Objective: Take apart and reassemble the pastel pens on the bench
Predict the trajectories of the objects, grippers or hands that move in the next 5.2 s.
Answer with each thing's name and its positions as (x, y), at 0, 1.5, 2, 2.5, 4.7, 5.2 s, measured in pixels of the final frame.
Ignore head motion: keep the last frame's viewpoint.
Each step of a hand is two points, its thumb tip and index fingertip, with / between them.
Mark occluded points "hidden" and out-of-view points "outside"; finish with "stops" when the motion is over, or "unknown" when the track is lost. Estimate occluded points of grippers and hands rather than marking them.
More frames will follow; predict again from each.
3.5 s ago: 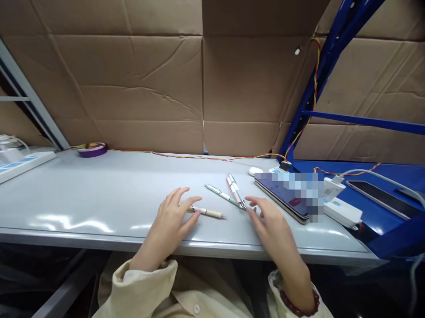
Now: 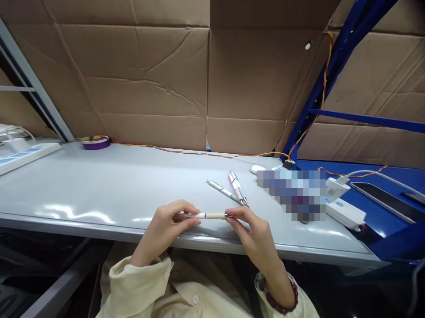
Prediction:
cream pen: (206, 216) (181, 212) (182, 213) (190, 217) (226, 187) (226, 187)
silver pen tip: (227, 216) (207, 212) (209, 216) (218, 224) hidden hidden
left hand: (200, 219)/(199, 218) (146, 202)/(154, 216) (151, 200)/(154, 215) (159, 199)/(160, 218) unknown
right hand: (231, 218)/(225, 216) (252, 217)/(249, 210) (239, 220)/(232, 216) (219, 229)/(212, 222) unknown

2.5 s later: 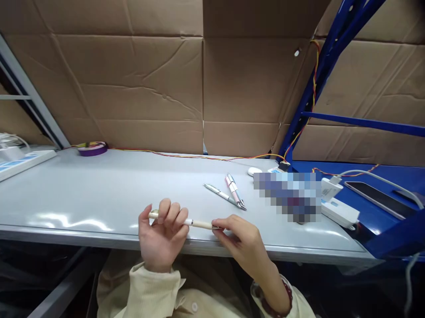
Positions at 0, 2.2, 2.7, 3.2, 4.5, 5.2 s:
cream pen: (188, 222) (224, 190) (224, 190) (224, 190) (224, 190) (210, 181)

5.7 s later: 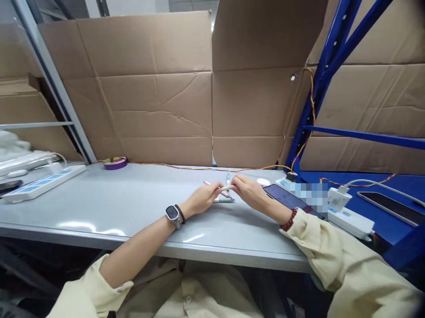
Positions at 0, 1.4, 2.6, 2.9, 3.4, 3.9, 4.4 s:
cream pen: (223, 189) (217, 200) stops
pastel green pen: (220, 201) (220, 201) (222, 190) (223, 190) (221, 189) (222, 189) (216, 188)
left hand: (223, 189)/(224, 192) (218, 187)/(224, 181) (218, 191)/(223, 191) (218, 190)/(223, 192) (215, 189)/(221, 190) (219, 189)/(220, 192) (217, 187)/(225, 182)
right hand: (229, 186)/(232, 189) (234, 190)/(242, 199) (229, 189)/(231, 190) (229, 189)/(234, 194) (230, 186)/(230, 189) (232, 187)/(230, 191) (238, 176)/(238, 177)

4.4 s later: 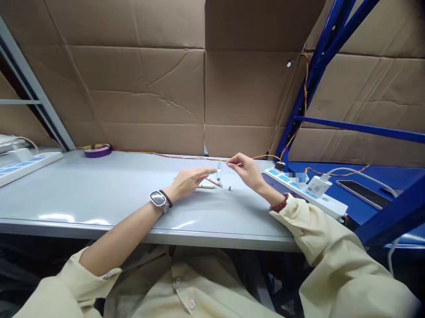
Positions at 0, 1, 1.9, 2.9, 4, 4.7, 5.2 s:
pastel green pen: (205, 175) (206, 176) (200, 174) (200, 181) (209, 185) stops
pastel pink pen: (213, 182) (213, 182) (213, 182) (213, 182) (209, 174) (212, 174) (212, 178)
left hand: (206, 176)/(215, 171) (209, 176)/(212, 176) (205, 171)/(211, 166) (207, 179)/(208, 181) (206, 176)/(209, 169) (210, 177)/(213, 176) (210, 180)/(213, 179)
right hand: (228, 164)/(228, 166) (222, 174)/(223, 173) (233, 169)/(229, 170) (236, 185)/(232, 187) (219, 172)/(217, 174) (218, 177)/(219, 178) (221, 175)/(223, 182)

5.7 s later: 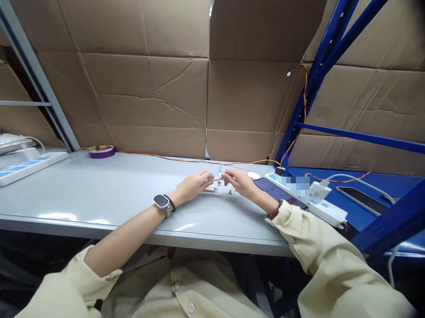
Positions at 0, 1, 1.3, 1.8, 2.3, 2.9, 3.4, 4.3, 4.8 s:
pastel pink pen: (214, 179) (211, 182) (211, 180) (207, 175) (206, 182) (206, 187) stops
pastel blue pen: (220, 175) (220, 175) (220, 175) (220, 175) (220, 175) (220, 175) (214, 179) (209, 182) (207, 184)
silver pen tip: (224, 178) (236, 190) stops
left hand: (212, 183)/(214, 182) (213, 184)/(218, 180) (212, 184)/(221, 180) (209, 175)/(213, 171) (208, 180)/(205, 182) (206, 178)/(206, 181) (213, 184)/(211, 175) (210, 180)/(209, 186) (212, 183)/(211, 185)
right hand: (222, 175)/(225, 185) (221, 181)/(222, 180) (223, 179)/(221, 179) (236, 175)/(234, 176) (233, 186)/(229, 189) (216, 177)/(220, 175) (221, 165)/(228, 180) (219, 178)/(222, 180) (219, 180)/(220, 180)

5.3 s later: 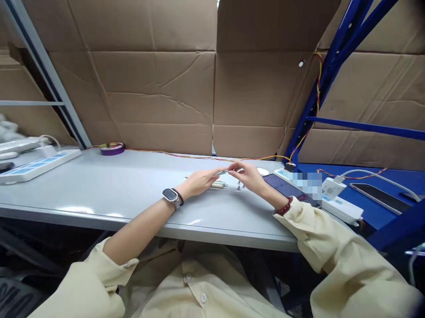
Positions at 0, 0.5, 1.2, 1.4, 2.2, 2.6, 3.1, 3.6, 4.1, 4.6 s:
left hand: (219, 177)/(227, 169) (217, 173)/(226, 168) (217, 176)/(226, 170) (217, 173)/(226, 169) (212, 170)/(213, 172) (213, 174)/(214, 175) (218, 177)/(221, 177) (219, 179)/(223, 179) (221, 178)/(224, 178) (217, 176)/(219, 176)
right hand: (228, 171)/(228, 171) (230, 166)/(230, 168) (227, 169)/(227, 172) (234, 163)/(234, 166) (239, 182)/(236, 183) (238, 182)/(232, 182) (229, 179)/(227, 181) (228, 179)/(226, 182) (226, 179)/(225, 179) (232, 169)/(232, 176)

